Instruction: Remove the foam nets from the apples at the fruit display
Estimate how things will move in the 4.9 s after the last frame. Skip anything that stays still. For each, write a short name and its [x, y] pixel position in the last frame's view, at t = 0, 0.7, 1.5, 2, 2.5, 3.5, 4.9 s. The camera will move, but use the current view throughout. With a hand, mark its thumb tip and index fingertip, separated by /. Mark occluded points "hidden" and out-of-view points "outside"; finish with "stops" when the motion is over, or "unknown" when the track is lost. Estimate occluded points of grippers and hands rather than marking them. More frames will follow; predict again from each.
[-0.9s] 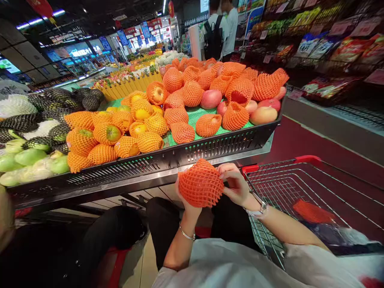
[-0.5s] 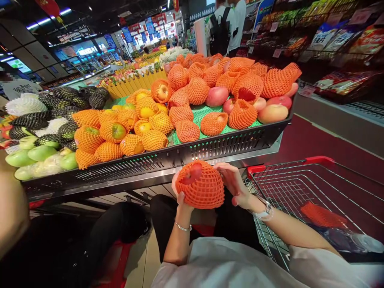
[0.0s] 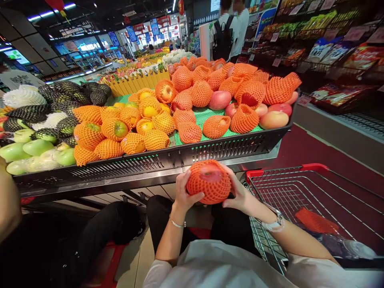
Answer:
red apple: [209, 182] [209, 96] [202, 95] stops
orange foam net: [209, 184] [208, 96] [200, 96] stops
orange foam net: hidden hidden hidden outside outside [207, 164] hidden
left hand: [202, 193]/[188, 170] [183, 164]/[175, 150] [177, 167]/[170, 155] [170, 175]/[162, 166] [174, 179]/[173, 172] [197, 176]/[192, 177] unknown
right hand: [222, 206]/[217, 163] [211, 95]/[215, 87] [200, 110]/[212, 93] unknown

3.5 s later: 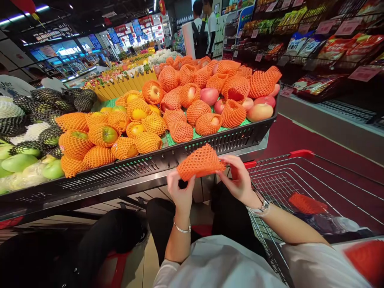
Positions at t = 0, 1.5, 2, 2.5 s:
orange foam net: [200, 162] hidden [181, 164] [200, 172]

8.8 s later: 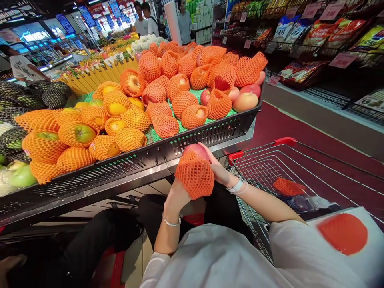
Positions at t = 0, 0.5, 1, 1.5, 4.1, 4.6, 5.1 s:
pink-red apple: [196, 159] [201, 159] [198, 164] [193, 165] [187, 168] [186, 172] [189, 168]
orange foam net: [194, 175] [193, 172] [192, 172] [191, 168] [179, 176] [181, 178] [187, 171]
left hand: [198, 180]/[203, 173] [192, 161]/[193, 155] [207, 177]/[194, 160] [188, 172]/[191, 170] [171, 168]/[176, 164] [170, 172]/[176, 166] [195, 184]/[190, 175]
right hand: [199, 165]/[198, 143] [199, 174]/[200, 145] [214, 170]/[197, 146] [201, 163]/[193, 151] [201, 177]/[200, 180] [201, 170]/[203, 172] [196, 178]/[195, 154]

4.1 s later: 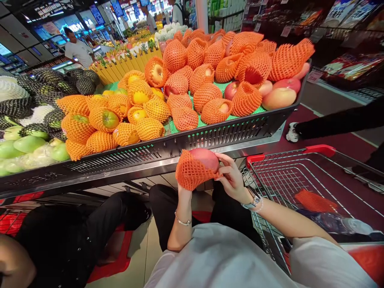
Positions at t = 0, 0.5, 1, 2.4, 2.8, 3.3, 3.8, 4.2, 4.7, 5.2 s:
pink-red apple: [202, 163] [201, 167] [205, 164] [211, 179] [214, 181] [216, 177] [210, 180] [210, 178] [212, 181] [193, 171]
orange foam net: [193, 170] [195, 173] [202, 166] [210, 185] [213, 186] [216, 178] [210, 180] [210, 177] [212, 181] [193, 170]
left hand: [185, 161]/[190, 158] [184, 165]/[190, 160] [209, 181]/[205, 171] [196, 189]/[199, 164] [199, 180]/[203, 167] [197, 168]/[212, 171] [190, 170]/[198, 167] [193, 170]/[202, 168] [196, 173]/[203, 171] [181, 169]/[186, 164]
right hand: [217, 174]/[216, 177] [218, 168]/[219, 169] [211, 174]/[212, 151] [220, 205]/[212, 171] [228, 187]/[207, 170] [217, 161]/[207, 164] [212, 159]/[210, 168] [210, 157]/[214, 167] [208, 162]/[206, 170] [202, 196]/[203, 158]

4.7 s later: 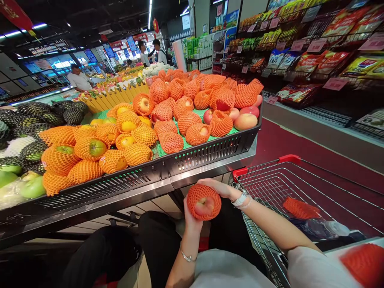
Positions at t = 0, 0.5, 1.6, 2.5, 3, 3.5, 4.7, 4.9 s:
pink-red apple: [204, 202] [183, 192] [174, 93] stops
orange foam net: [204, 201] [183, 192] [174, 93] stops
orange foam net: [301, 209] [301, 209] [301, 209] [301, 209] [291, 201] [283, 194] [184, 181] [189, 185]
left hand: [188, 194]/[194, 191] [171, 191]/[177, 186] [145, 194]/[152, 185] [162, 184]/[168, 178] [167, 190]/[171, 184] [167, 196]/[170, 189] [175, 188]/[173, 189] [181, 191]/[180, 192]
right hand: [197, 182]/[197, 190] [194, 219]/[191, 179] [171, 100]/[176, 84] [347, 193]/[369, 209] unknown

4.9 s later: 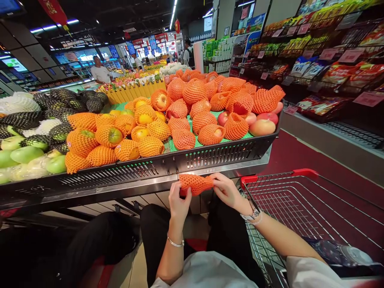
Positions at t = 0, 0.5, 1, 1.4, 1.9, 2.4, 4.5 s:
orange foam net: [196, 183] [197, 187] [196, 186] [202, 188] [215, 178] [220, 178] [190, 188]
left hand: [188, 187]/[187, 188] [191, 190]/[187, 189] [191, 194]/[190, 182] [204, 198]/[207, 199] [188, 182]/[193, 179] [198, 183]/[204, 176] [182, 179]/[189, 179]
right hand: [214, 184]/[206, 189] [209, 185]/[206, 190] [206, 192]/[199, 175] [208, 186]/[204, 175] [219, 171]/[211, 167] [218, 175]/[207, 170] [205, 198]/[201, 197]

